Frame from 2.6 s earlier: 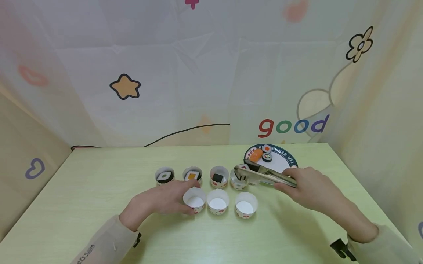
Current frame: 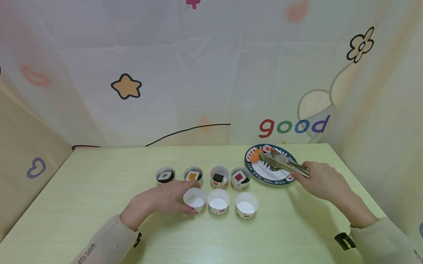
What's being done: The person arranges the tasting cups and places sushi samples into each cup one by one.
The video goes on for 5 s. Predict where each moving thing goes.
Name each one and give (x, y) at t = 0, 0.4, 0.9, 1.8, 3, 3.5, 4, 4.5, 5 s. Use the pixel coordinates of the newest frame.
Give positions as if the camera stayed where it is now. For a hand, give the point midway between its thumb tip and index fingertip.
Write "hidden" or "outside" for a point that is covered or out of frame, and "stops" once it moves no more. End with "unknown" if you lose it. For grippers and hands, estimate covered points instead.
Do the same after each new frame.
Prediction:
metal tongs: (284, 163) (284, 162) (285, 161) (284, 162) (280, 160) (278, 162) (273, 164) (267, 166) (265, 169)
small round sushi roll with green center: hidden hidden hidden (267, 157) (262, 154) (258, 153) (252, 155) (246, 158) (242, 159)
right hand: (293, 173) (292, 172) (292, 171) (291, 173) (288, 172) (285, 172) (280, 173) (275, 174) (274, 176)

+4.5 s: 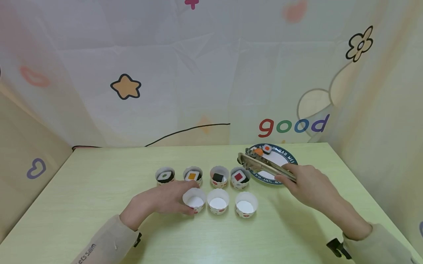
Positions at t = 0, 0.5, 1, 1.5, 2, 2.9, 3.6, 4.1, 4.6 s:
metal tongs: (267, 166) (264, 169) (261, 171) (257, 174) (255, 175) (245, 181) (234, 191) (229, 192) (223, 194)
small round sushi roll with green center: (245, 158) (242, 159) (238, 162) (234, 164) (231, 166) (222, 172) (208, 183) (203, 185) (198, 190)
right hand: (275, 174) (273, 176) (270, 179) (267, 181) (265, 180) (256, 188) (245, 195) (240, 195) (236, 199)

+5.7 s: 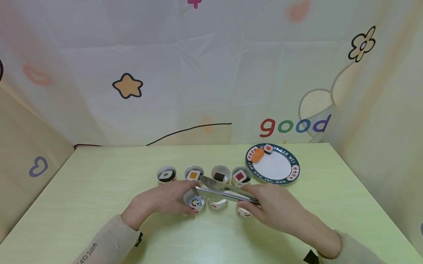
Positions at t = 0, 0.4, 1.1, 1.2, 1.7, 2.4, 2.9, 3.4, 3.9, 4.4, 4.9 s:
metal tongs: (227, 193) (230, 190) (233, 190) (234, 189) (241, 182) (248, 176) (255, 171) (261, 167) (265, 164) stops
left hand: (202, 196) (202, 196) (204, 194) (204, 194) (207, 195) (213, 191) (216, 191) (217, 190) stops
right hand: (238, 197) (242, 194) (243, 193) (243, 193) (251, 189) (258, 184) (264, 179) (268, 175) (272, 172) (274, 172) (274, 169)

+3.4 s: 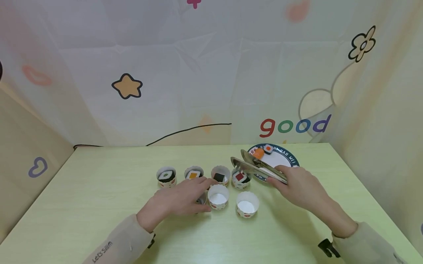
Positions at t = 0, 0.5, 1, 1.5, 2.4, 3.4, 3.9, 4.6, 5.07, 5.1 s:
metal tongs: (260, 167) (265, 164) (267, 163) (267, 163) (268, 165) (274, 165) (275, 165) (273, 165) (275, 162) (275, 162)
right hand: (268, 175) (272, 172) (274, 172) (274, 170) (274, 175) (281, 175) (282, 175) (279, 175) (282, 173) (282, 173)

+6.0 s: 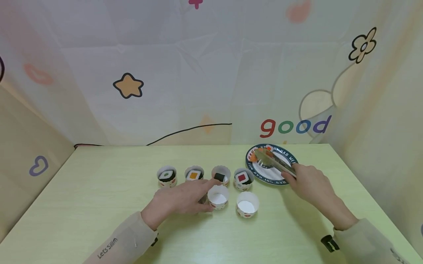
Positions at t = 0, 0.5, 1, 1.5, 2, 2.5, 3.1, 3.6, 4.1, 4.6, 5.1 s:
metal tongs: (276, 161) (272, 162) (275, 161) (276, 161) (276, 160) (273, 161) (268, 166) (266, 168) (263, 171) (259, 177) (258, 182)
orange salmon nigiri: (256, 155) (258, 152) (257, 149) (257, 150) (254, 147) (246, 146) (237, 151) (236, 153) (230, 158) (225, 164) (223, 171)
right hand: (284, 174) (279, 171) (282, 171) (285, 172) (284, 171) (280, 171) (276, 176) (274, 177) (271, 178) (267, 183) (267, 187)

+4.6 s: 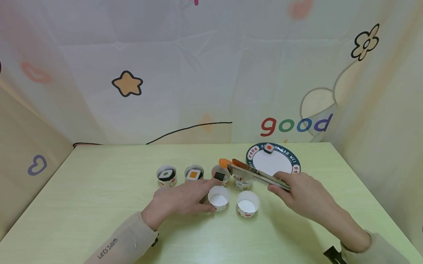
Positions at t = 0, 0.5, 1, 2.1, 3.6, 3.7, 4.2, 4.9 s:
metal tongs: (260, 177) (258, 182) (259, 185) (261, 194) (253, 200) (253, 200) (252, 199) (249, 200)
orange salmon nigiri: (225, 164) (223, 170) (222, 174) (222, 183) (220, 201) stops
right hand: (268, 182) (267, 187) (268, 190) (271, 200) (265, 204) (264, 204) (264, 204) (261, 205)

